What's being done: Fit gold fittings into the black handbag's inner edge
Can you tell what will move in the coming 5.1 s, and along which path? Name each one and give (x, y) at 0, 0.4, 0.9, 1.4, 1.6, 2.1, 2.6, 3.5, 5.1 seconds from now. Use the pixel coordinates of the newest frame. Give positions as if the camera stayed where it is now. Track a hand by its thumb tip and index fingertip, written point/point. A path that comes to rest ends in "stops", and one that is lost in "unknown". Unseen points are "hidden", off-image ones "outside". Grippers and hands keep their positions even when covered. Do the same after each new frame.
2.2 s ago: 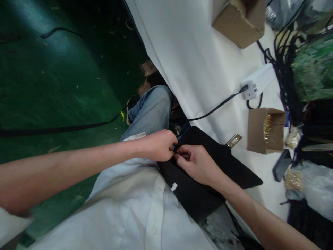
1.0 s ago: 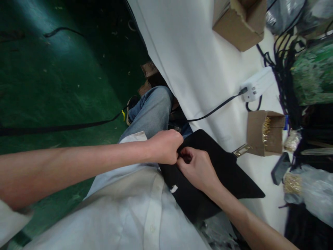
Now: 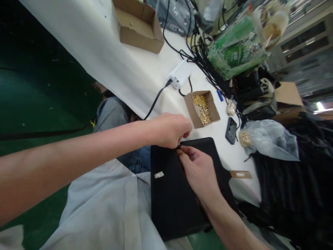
black handbag: (185, 189) (174, 194) (174, 193) (178, 197) (183, 196) (192, 207) (166, 211) (155, 202) hidden
left hand: (174, 143)/(186, 141) (161, 148)/(169, 150) (157, 152)/(164, 155) (152, 154)/(164, 148) (153, 152)/(169, 138) (152, 111)/(163, 122) unknown
right hand: (178, 148)/(176, 152) (168, 161)/(165, 160) (166, 160)/(164, 161) (159, 165)/(158, 163) (160, 159)/(156, 153) (185, 159)/(187, 166) (184, 183)/(181, 187) (181, 176)/(181, 180) (166, 33)/(161, 41)

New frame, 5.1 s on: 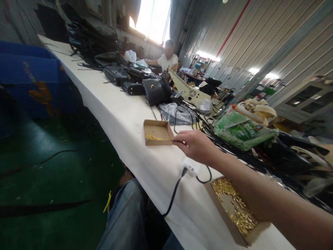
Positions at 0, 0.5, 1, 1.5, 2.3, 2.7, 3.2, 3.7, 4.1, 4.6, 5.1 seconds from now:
small gold fitting: hidden hidden (178, 152) outside hidden hidden hidden hidden hidden hidden hidden
right hand: (174, 144)/(171, 146) (156, 132)/(154, 134) (178, 148)/(177, 149) outside outside outside outside outside outside outside outside

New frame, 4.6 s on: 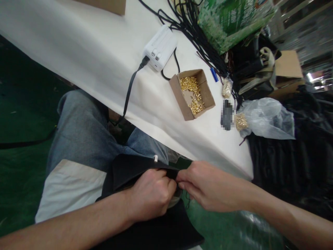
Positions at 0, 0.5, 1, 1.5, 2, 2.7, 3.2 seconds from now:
black handbag: (148, 201) (149, 199) (155, 196) (151, 200) (150, 187) (143, 199) (141, 203)
left hand: (174, 187)/(170, 194) (175, 187)/(171, 194) (156, 188)/(168, 180) (92, 195)/(98, 156) (110, 175)/(127, 153) (112, 187)/(130, 158) (116, 191)/(133, 159)
right hand: (184, 183)/(189, 193) (180, 190)/(187, 192) (185, 188)/(183, 189) (190, 183)/(188, 189) (189, 178)/(188, 180) (161, 190)/(153, 190) (149, 186)/(139, 186)

